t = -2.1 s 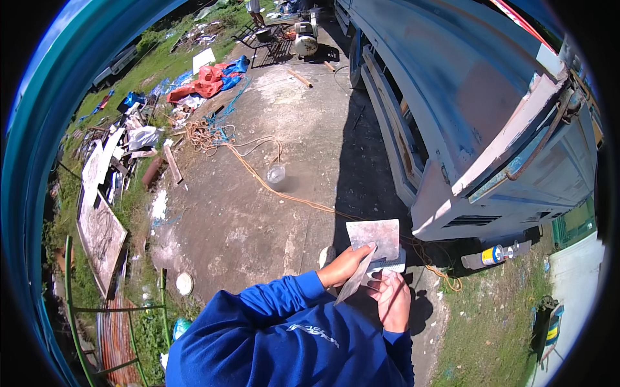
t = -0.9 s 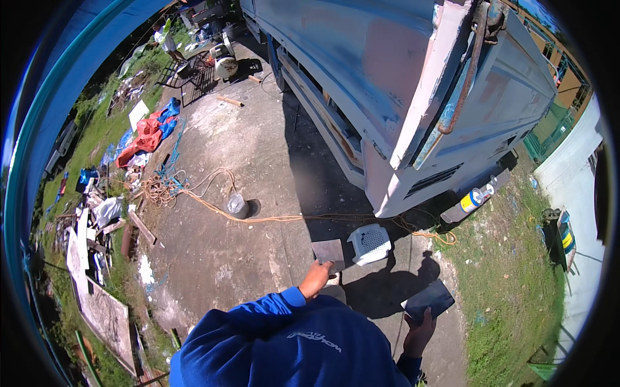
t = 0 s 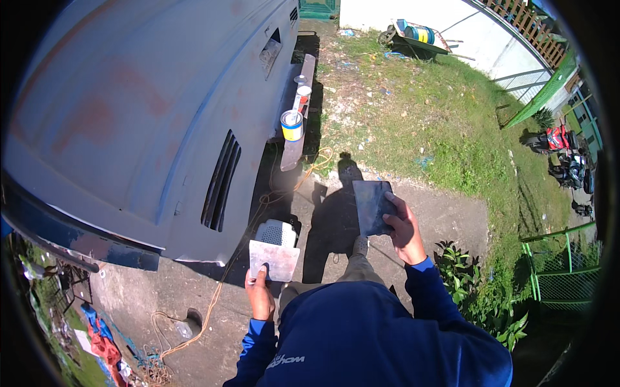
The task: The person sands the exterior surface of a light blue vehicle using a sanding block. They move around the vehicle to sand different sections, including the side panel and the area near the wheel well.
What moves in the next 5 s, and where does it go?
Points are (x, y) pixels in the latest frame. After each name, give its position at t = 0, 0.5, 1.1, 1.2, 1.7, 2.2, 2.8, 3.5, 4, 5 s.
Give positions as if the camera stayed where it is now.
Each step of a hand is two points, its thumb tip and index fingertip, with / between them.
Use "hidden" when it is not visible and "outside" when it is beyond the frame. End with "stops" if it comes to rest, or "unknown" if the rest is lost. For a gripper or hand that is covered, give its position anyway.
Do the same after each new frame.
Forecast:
rectangular metal putty plate: (273, 260) (353, 185) (323, 183) (327, 195) (313, 239) (313, 256) (317, 215) (325, 134) (312, 204) (328, 154)
rectangular metal putty spreader: (373, 207) (402, 140) (331, 168) (326, 181) (298, 216) (283, 269) hidden hidden (280, 205) (302, 166)
left hand: (263, 270)/(260, 262) (341, 180)/(344, 176) (321, 190)/(320, 199) (327, 196)/(324, 204) (302, 232)/(307, 236) (297, 268)/(298, 267) (303, 173)/(279, 171) (321, 145)/(308, 141) (299, 211)/(291, 210) (318, 164)/(312, 170)
right hand: (386, 218)/(387, 194) (413, 150)/(409, 157) (331, 154)/(319, 137) (329, 181)/(308, 169) (311, 171)/(313, 174) (341, 162)/(337, 158) (321, 171)/(319, 170) (335, 182)/(337, 183) (345, 138)/(344, 144) (293, 107)/(293, 109)

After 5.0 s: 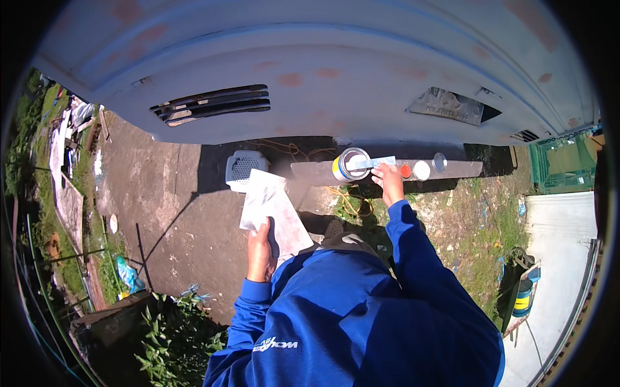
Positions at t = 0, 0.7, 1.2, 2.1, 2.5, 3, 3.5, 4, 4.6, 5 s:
rectangular metal putty plate: (289, 230) (295, 215) (307, 218) (321, 221) (315, 214) (293, 226) (315, 216) (315, 224) (324, 222) (319, 219)
rectangular metal putty spreader: (263, 198) (269, 187) (302, 173) (347, 165) (302, 171) (355, 185) (375, 174) (383, 158) (326, 172) (309, 188)
left hand: (264, 220)/(264, 211) (280, 210)/(278, 201) (300, 205)/(302, 196) (308, 213)/(313, 205) (298, 205)/(297, 194) (276, 211)/(278, 208) (302, 206)/(306, 202) (304, 212)/(308, 206) (318, 211)/(318, 208) (311, 212)/(316, 203)
right hand: (382, 162)/(379, 163) (386, 156)/(384, 154) (365, 196)/(366, 176) (359, 178)/(358, 163) (332, 206)/(327, 199) (369, 181)/(362, 175) (381, 173)/(368, 167) (389, 169)/(389, 145) (355, 174)/(356, 162) (342, 186)/(332, 181)

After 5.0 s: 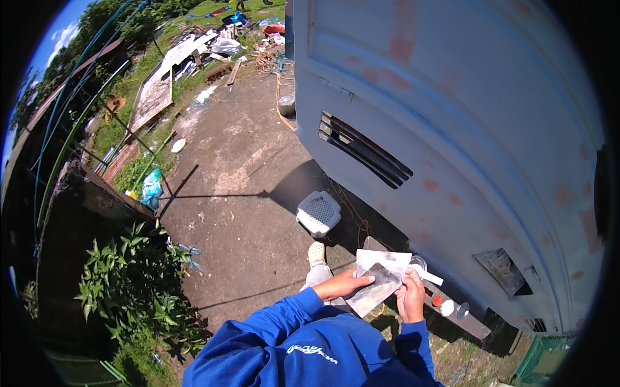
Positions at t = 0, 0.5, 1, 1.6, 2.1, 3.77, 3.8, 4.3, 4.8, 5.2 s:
rectangular metal putty plate: (372, 288) (360, 283) (292, 181) (230, 79) (242, 119) (220, 114) (229, 129) (242, 282) (281, 264) (326, 273)
rectangular metal putty spreader: (384, 263) (372, 262) (298, 165) hidden hidden (229, 106) (239, 120) (241, 273) (273, 241) (320, 246)
left hand: (373, 280)/(377, 277) (360, 275)/(359, 276) (286, 191)/(288, 178) (211, 78)/(212, 68) (231, 120)/(230, 121) (181, 111)/(182, 110) (202, 128)/(203, 127) (246, 280)/(237, 283) (274, 255)/(273, 252) (317, 260)/(318, 267)
right hand: (406, 278)/(402, 270) (380, 333)/(381, 332) (386, 329)/(385, 327) (382, 336)/(383, 336) (384, 334)/(384, 336) (350, 329)/(350, 331) (350, 335)/(350, 337) (414, 308)/(412, 307) (435, 269)/(434, 269) (434, 274)/(433, 273)

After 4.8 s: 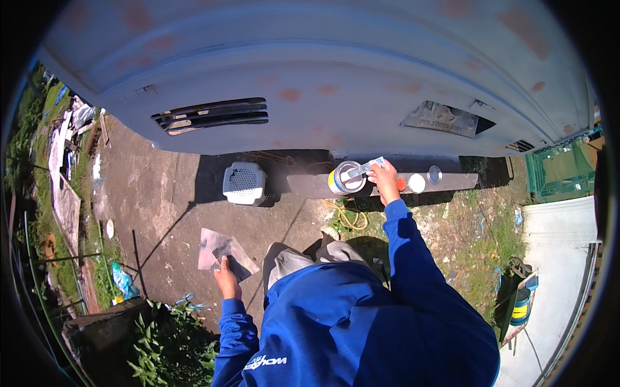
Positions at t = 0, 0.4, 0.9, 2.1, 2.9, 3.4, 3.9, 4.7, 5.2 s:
rectangular metal putty plate: (236, 260) (269, 243) (288, 221) (338, 184) (310, 188) (303, 205) (315, 219) (310, 212) (316, 225)
rectangular metal putty spreader: (214, 248) (245, 224) (263, 200) (314, 169) (275, 170) (262, 178) (282, 183) (280, 187) (297, 192)
narrow putty knife: (364, 168) (370, 167) (374, 173) (380, 170) (325, 203) (329, 210) (356, 196) (364, 171) (369, 167)
left hand: (224, 258)/(223, 255) (251, 240)/(258, 243) (271, 217)/(274, 212) (322, 178)/(329, 177) (286, 189)/(301, 177) (276, 202)/(294, 188) (289, 209)/(303, 197) (290, 208)/(294, 200) (299, 216)/(302, 207)
right hand: (372, 162)/(371, 162) (375, 167)/(373, 166) (381, 175)/(377, 174) (416, 162)/(409, 161) (386, 184)/(382, 175) (387, 190)/(384, 177) (396, 188)/(396, 177) (379, 161)/(382, 162) (378, 265)/(380, 267)

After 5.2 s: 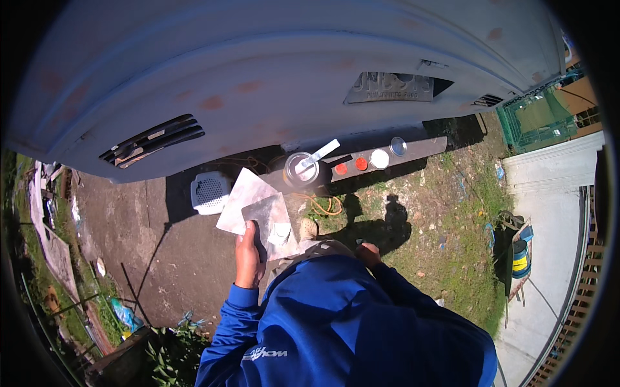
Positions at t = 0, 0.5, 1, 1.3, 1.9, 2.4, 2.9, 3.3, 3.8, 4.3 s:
rectangular metal putty plate: (270, 227) (300, 274) (293, 244) (287, 228) (274, 232) (274, 233) (273, 235) (274, 233) (304, 212) (359, 161)
rectangular metal putty spreader: (244, 198) (286, 236) (401, 180) (387, 185) (374, 163) (372, 161) (371, 167) (370, 174) (389, 174) (417, 165)
left hand: (249, 222)/(254, 212) (281, 261)/(291, 253) (275, 236)/(286, 230) (265, 227)/(272, 220) (252, 235)/(258, 228) (252, 236)/(257, 229) (252, 238)/(256, 230) (254, 234)/(259, 228) (291, 206)/(298, 201) (345, 153)/(354, 147)
right hand: (355, 250)/(358, 252) (327, 239)/(316, 235) (415, 188)/(405, 176) (390, 179)/(391, 171) (379, 161)/(377, 154) (376, 159)/(375, 154) (373, 162)/(372, 157) (373, 165)/(374, 155) (394, 166)/(392, 161) (433, 173)/(430, 160)

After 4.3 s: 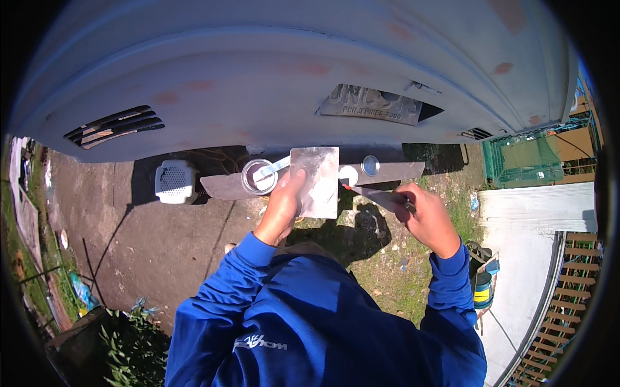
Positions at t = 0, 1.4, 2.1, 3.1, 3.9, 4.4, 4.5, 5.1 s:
rectangular metal putty plate: (315, 182) (87, 345) (59, 302) (30, 170) (36, 82) hidden hidden hidden
rectangular metal putty spreader: (380, 197) (98, 355) (57, 289) (38, 155) hidden hidden hidden hidden
left hand: (301, 171)/(313, 165) (87, 351)/(84, 340) (59, 308)/(58, 298) (27, 174)/(30, 170) unknown
right hand: (397, 209)/(395, 194) (116, 361)/(104, 370) (66, 298)/(62, 301) (37, 171)/(33, 169) unknown

